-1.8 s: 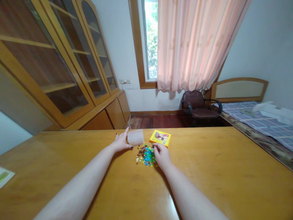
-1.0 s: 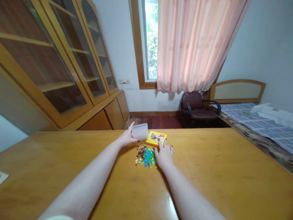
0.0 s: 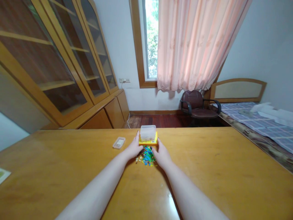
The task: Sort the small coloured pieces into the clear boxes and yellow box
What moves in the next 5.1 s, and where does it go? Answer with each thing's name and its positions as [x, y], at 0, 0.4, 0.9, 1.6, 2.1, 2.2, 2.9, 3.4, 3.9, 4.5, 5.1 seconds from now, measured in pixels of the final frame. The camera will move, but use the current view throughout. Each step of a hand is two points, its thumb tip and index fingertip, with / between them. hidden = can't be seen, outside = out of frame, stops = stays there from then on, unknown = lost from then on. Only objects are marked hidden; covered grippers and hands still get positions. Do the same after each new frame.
clear plastic lid: [119, 143] [121, 141] [149, 128] [147, 127] stops

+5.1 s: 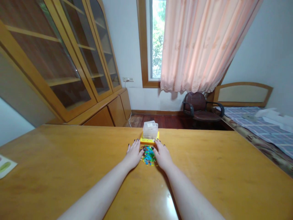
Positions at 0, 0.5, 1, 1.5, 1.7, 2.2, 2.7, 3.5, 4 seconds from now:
pile of small coloured pieces: [148, 155] [151, 155] [154, 155] [148, 157] [150, 157] [155, 154] [151, 156] [155, 156] [156, 155]
left hand: [143, 150]/[141, 141] [151, 158]/[147, 145] [157, 169]/[156, 153] [167, 168]/[163, 152] [176, 188]/[170, 167] [156, 154]/[155, 148] [150, 156]/[150, 147] [157, 159]/[157, 148] [154, 155]/[155, 153]
right hand: [154, 149]/[154, 141] [167, 140]/[164, 138] [172, 139]/[167, 139] [176, 140]/[172, 139] [179, 141]/[174, 139] [177, 140]/[174, 139] [161, 141]/[158, 143] [163, 141]/[160, 141] [163, 142]/[161, 142]

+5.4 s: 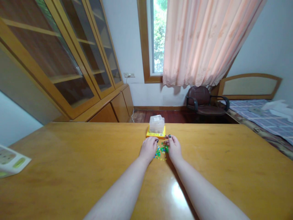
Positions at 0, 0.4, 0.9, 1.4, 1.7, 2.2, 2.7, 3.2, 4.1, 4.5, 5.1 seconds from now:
left hand: [156, 142]/[158, 141] [159, 150]/[153, 141] [164, 154]/[164, 143] [165, 155]/[161, 142] [165, 154]/[165, 148] [161, 145]/[159, 149] [149, 136]/[151, 138] [150, 141]/[150, 141] [159, 151]/[150, 141] [163, 154]/[160, 141] [169, 161]/[165, 144]

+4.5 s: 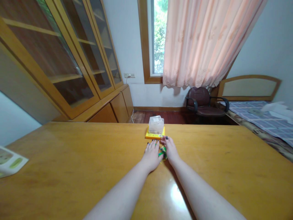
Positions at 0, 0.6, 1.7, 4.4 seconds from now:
left hand: [162, 155]/[159, 142] [168, 162]/[165, 145] [160, 151]/[157, 141] [160, 150]/[156, 141]
right hand: [166, 137]/[163, 138] [173, 136]/[170, 137] [166, 139]/[163, 140] unknown

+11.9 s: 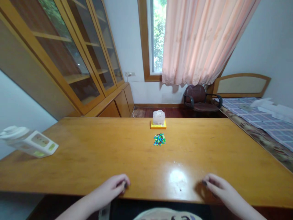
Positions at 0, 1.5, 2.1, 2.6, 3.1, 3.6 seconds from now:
right hand: [206, 183]/[206, 187] [170, 139]/[176, 130] [168, 136]/[174, 129] stops

